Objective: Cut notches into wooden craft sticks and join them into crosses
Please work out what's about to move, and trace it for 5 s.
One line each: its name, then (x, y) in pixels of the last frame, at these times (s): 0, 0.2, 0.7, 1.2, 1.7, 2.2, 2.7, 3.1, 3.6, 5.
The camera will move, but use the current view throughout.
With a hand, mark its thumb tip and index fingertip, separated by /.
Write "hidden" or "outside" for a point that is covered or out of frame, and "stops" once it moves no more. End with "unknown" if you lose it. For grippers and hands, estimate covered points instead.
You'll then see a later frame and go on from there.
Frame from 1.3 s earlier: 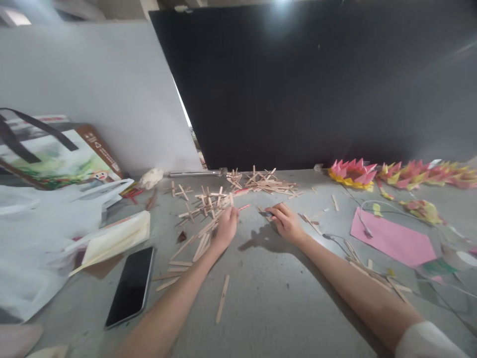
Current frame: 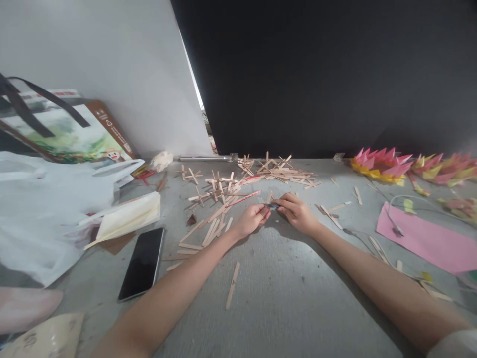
left hand: (272, 206)/(265, 219) (272, 208)/(265, 220) (275, 212)/(267, 224) (275, 211)/(267, 223) (275, 212)/(267, 224) (272, 211)/(267, 222) (273, 206)/(270, 218) (271, 206)/(269, 217) (271, 206)/(269, 217) (268, 202)/(267, 193)
right hand: (279, 207)/(270, 203) (280, 208)/(270, 204) (279, 210)/(268, 206) (279, 209)/(267, 206) (281, 208)/(268, 206) (279, 209)/(268, 199) (278, 207)/(270, 195) (278, 207)/(270, 195) (277, 207)/(271, 196) (286, 205)/(280, 204)

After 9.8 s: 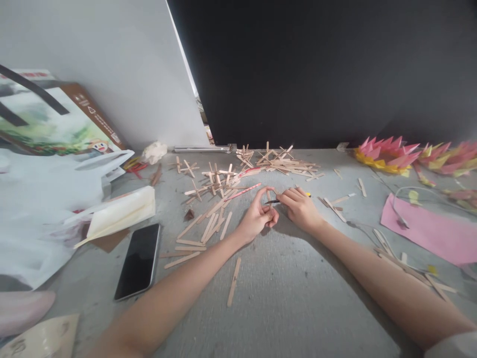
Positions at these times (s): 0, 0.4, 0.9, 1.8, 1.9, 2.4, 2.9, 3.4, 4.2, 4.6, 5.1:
right hand: (287, 201)/(276, 203) (287, 202)/(276, 205) (289, 202)/(278, 205) (289, 206)/(282, 210) (288, 205)/(283, 211) (287, 197)/(282, 199) (280, 201)/(277, 202) stops

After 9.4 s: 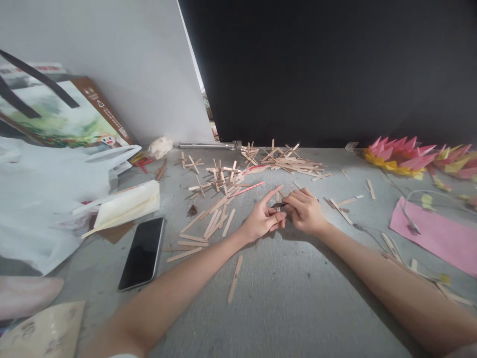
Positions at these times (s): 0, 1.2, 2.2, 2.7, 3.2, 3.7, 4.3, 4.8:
wooden craft stick: (279, 208) (271, 198) (272, 198) (273, 199) stops
left hand: (289, 214)/(280, 187) (277, 199)/(268, 206) (277, 201)/(276, 208) (280, 203)/(278, 215) (284, 206)/(278, 218) (281, 204)/(276, 215) (282, 204)/(276, 216) (286, 209)/(277, 221)
right hand: (288, 204)/(285, 209) (288, 198)/(283, 197) (288, 198)/(279, 197) (288, 199)/(279, 198) (287, 202)/(277, 202) (288, 200)/(278, 200) (286, 200)/(277, 201) (284, 203)/(276, 204)

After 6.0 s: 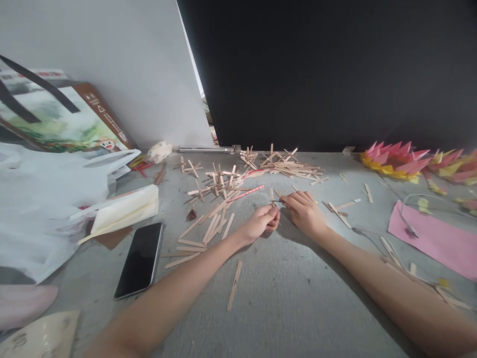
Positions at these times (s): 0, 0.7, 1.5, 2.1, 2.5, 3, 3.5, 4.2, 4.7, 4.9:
wooden craft stick: (273, 204) (272, 206) (275, 207) (279, 208) (258, 199) (264, 202) stops
yellow and black utility knife: (294, 202) (295, 205) (292, 206) (296, 207) (293, 210) (291, 231) (292, 230) (297, 234) (302, 228) (298, 226)
left hand: (281, 208)/(274, 219) (282, 208)/(275, 222) (284, 211)/(277, 225) (284, 211)/(280, 225) (266, 197)/(269, 206) (269, 203)/(267, 214) (270, 203)/(268, 216) (273, 205)/(272, 217) (273, 207)/(274, 213) (272, 204)/(274, 210)
right hand: (289, 204)/(279, 203) (288, 207)/(276, 206) (291, 208)/(278, 209) (291, 207)/(283, 209) (285, 204)/(282, 206) (277, 213)/(278, 222) (277, 213)/(275, 220) (280, 212)/(287, 227) (277, 206)/(280, 214) (277, 205)/(280, 211)

